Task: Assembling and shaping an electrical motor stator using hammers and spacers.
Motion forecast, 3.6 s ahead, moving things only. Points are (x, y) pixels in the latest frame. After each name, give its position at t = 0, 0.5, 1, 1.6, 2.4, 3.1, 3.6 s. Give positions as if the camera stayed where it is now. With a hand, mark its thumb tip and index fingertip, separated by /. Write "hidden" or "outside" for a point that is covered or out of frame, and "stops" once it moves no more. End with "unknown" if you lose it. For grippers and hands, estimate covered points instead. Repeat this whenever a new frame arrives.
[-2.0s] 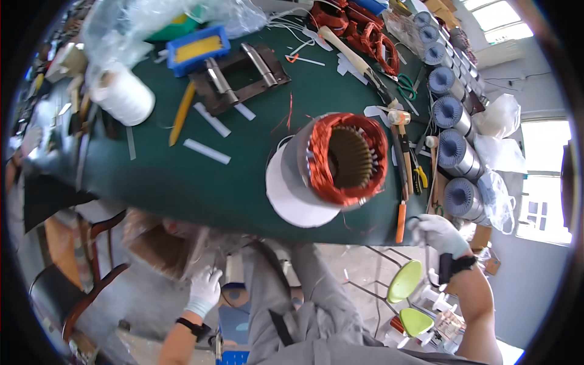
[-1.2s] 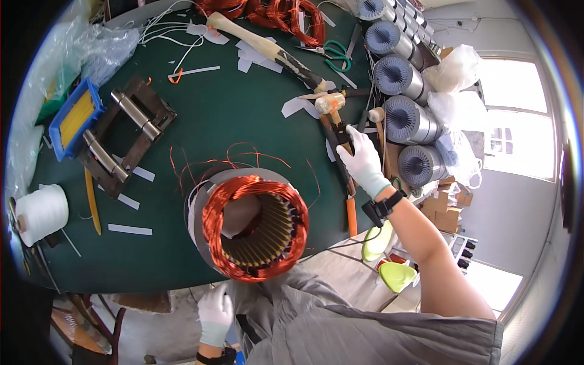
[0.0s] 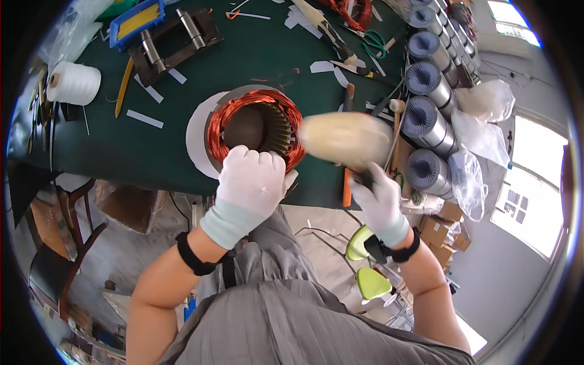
copper-wound motor stator: (254, 130) (253, 130) (252, 132) (246, 138) (240, 133) (237, 139) (237, 139)
mallet with black-taped handle: (354, 153) (333, 155) (303, 96) (309, 108) (301, 100) (323, 82) (323, 82)
mallet with long plain wooden handle: (396, 128) (396, 128) (396, 128) (396, 128) (396, 128) (396, 128) (423, 120)
left hand: (284, 173)/(271, 164) (285, 173)/(268, 164) (286, 170)/(274, 157) (286, 171)/(273, 152) (284, 158)/(272, 148) (271, 152)/(260, 141) (271, 161)/(257, 141)
right hand: (353, 188)/(357, 181) (343, 178)/(348, 168) (327, 116)/(333, 100) (328, 125)/(336, 116) (329, 110)/(332, 103) (388, 160)/(402, 149) (410, 137)/(408, 138)

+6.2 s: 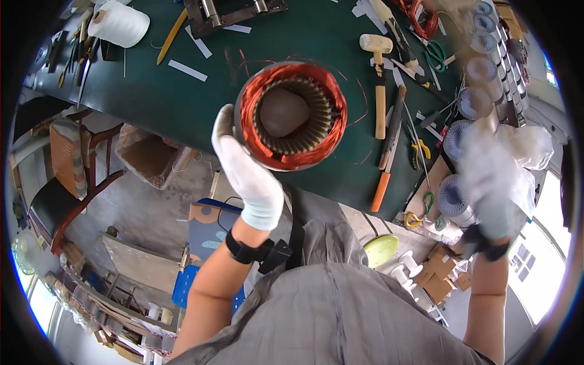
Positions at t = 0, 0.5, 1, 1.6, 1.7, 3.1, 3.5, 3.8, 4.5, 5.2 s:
copper-wound motor stator: (291, 116) (304, 121) (305, 134) (288, 127) (290, 130) (302, 36) stops
mallet with long plain wooden handle: hidden (541, 128) (349, 184) (396, 100) stops
left hand: (221, 130)/(226, 103) (228, 129)/(231, 99) (232, 137)/(238, 107) (240, 129)/(227, 120) (243, 129)/(227, 119) (114, 92)/(117, 85) (116, 44)/(124, 28) (125, 11)/outside (59, 70)/(60, 56) unknown
right hand: (467, 159)/(456, 153) (508, 152)/(495, 136) (388, 224)/(391, 210) (336, 148)/(327, 139) (333, 141)/(321, 134) (346, 162)/(351, 152) (334, 202)/(334, 192) (340, 212)/(339, 205) (335, 167)/(329, 162) (308, 201)/(307, 192)

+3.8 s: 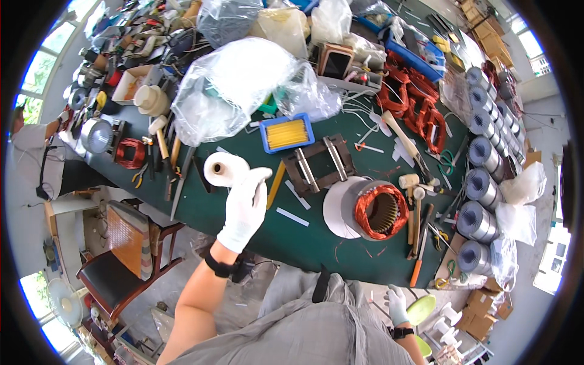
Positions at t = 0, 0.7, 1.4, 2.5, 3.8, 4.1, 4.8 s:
mallet with black-taped handle: (411, 203) (411, 203) (411, 203) (411, 203) (407, 198) (421, 212) (503, 235)
beige stepped cylindrical forming plug: (151, 100) (151, 100) (167, 99) (394, 224) (380, 203) (380, 203) (386, 204)
metal twin-roller stand: (319, 165) (319, 165) (319, 165) (319, 165) (319, 165) (316, 149) (318, 145)
left hand: (261, 184)/(267, 174) (197, 215)/(197, 203) (147, 96)/(141, 98) (375, 237)/(391, 194) (342, 211)/(327, 186) (314, 178)/(316, 157) (387, 226)/(381, 187)
right hand: (390, 290)/(388, 285) (384, 262)/(378, 258) (370, 288)/(369, 282) (387, 265)/(380, 260) (406, 225)/(411, 208) (411, 238)/(407, 238) (481, 267)/(470, 268)

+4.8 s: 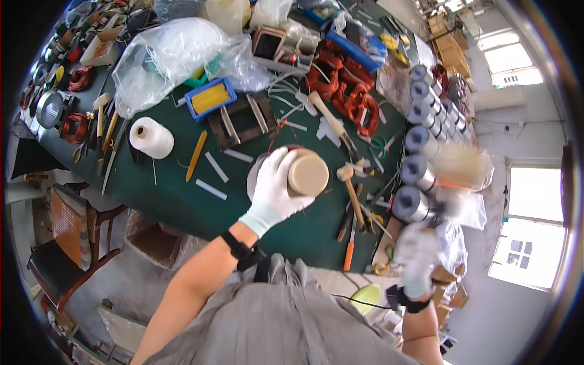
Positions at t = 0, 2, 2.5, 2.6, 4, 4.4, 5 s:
copper-wound motor stator: (281, 173) (301, 171) (300, 168) (300, 167) (301, 157) (299, 162) (305, 162)
mallet with black-taped handle: (443, 201) (366, 196) stops
beige stepped cylindrical forming plug: (305, 174) (294, 179) (294, 179) (294, 178) (296, 166) (293, 170) (298, 172)
long cream paddle with black-taped grip: (335, 125) (317, 166) (389, 167) (377, 160) (383, 156) (303, 163) (305, 167)
left hand: (307, 197)/(295, 151) (304, 211)/(320, 206) (310, 208)/(321, 199) (309, 208)/(320, 199) (308, 191)/(317, 170) (303, 206)/(319, 195) (311, 207)/(325, 195)
right hand: (420, 240)/(407, 242) (323, 212)/(323, 184) (378, 167)/(384, 154) (370, 170)/(375, 153) (361, 172)/(373, 154) (331, 202)/(326, 170) (328, 205)/(328, 176)

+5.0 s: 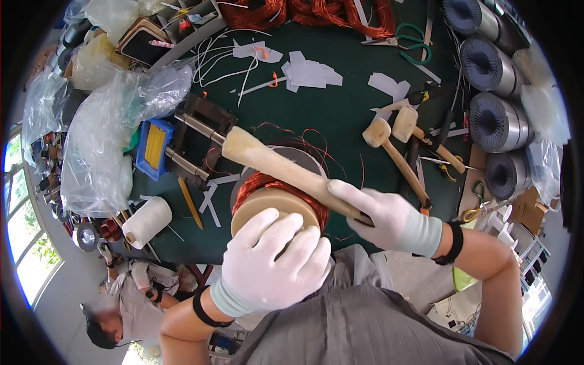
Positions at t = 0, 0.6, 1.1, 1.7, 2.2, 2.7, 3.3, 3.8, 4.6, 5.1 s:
copper-wound motor stator: (280, 182) (279, 195) (281, 219) (278, 205) (235, 204) (279, 195) (271, 211) (271, 211) (273, 212) (269, 215)
mallet with long plain wooden handle: (396, 159) (396, 159) (396, 159) (396, 159) (396, 159) (396, 159) (396, 159) (391, 154) (288, 278) hidden
beige stepped cylindrical forming plug: (275, 210) (277, 225) (207, 298) (200, 258) stops
long cream paddle with black-taped grip: (294, 175) (310, 166) (421, 92) (444, 90) stops
left hand: (311, 261)/(323, 245) (303, 259)/(308, 221) (211, 318)/(163, 299) (333, 226)/(308, 220) (221, 220)/(213, 213) (268, 234)/(269, 212) (287, 266)/(255, 225) (285, 301)/(287, 294) (233, 229)/(228, 203) (232, 239)/(227, 210)
right hand: (354, 217)/(330, 183) (368, 213)/(345, 169) (413, 197)/(408, 189) (348, 191)/(342, 176) (292, 176)/(272, 177) (260, 219)/(292, 217) (384, 239)/(374, 227) (419, 177)/(417, 153) (413, 280)/(398, 260) (525, 206)/(515, 166)

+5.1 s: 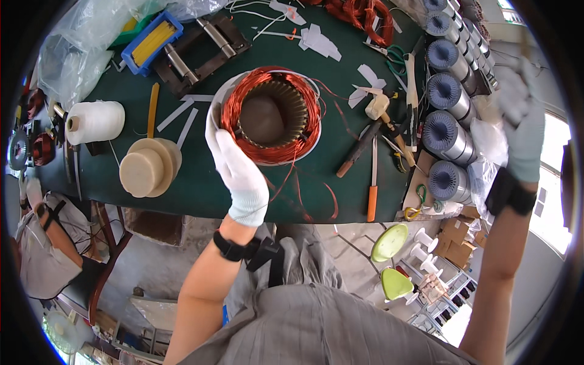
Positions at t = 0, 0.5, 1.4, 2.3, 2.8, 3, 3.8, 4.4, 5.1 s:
copper-wound motor stator: (270, 116) (279, 115) (272, 113) (284, 107) (281, 122) (284, 121) (296, 127) stops
mallet with long plain wooden handle: (526, 50) (355, 101) hidden hidden (330, 166) (509, 56) (386, 153) (367, 163) (367, 163)
beige stepped cylindrical forming plug: (150, 167) (150, 167) (150, 167) (150, 167) (150, 167) (150, 167) (141, 185) (319, 127) (293, 114)
left hand: (214, 133)/(219, 105) (213, 113)/(222, 88) (209, 121)/(220, 95) (235, 104)/(234, 79) (235, 120)/(231, 92) (234, 123)/(231, 95) (144, 192)/(101, 164) (311, 147)/(324, 76) (305, 140)/(269, 87)
right hand: (490, 103)/(480, 82) (452, 144)/(436, 159) (464, 125)/(447, 115) (459, 122)/(455, 104) (413, 182)/(406, 170) (483, 110)/(465, 109) (384, 189)/(388, 181) (402, 125)/(405, 116) unknown

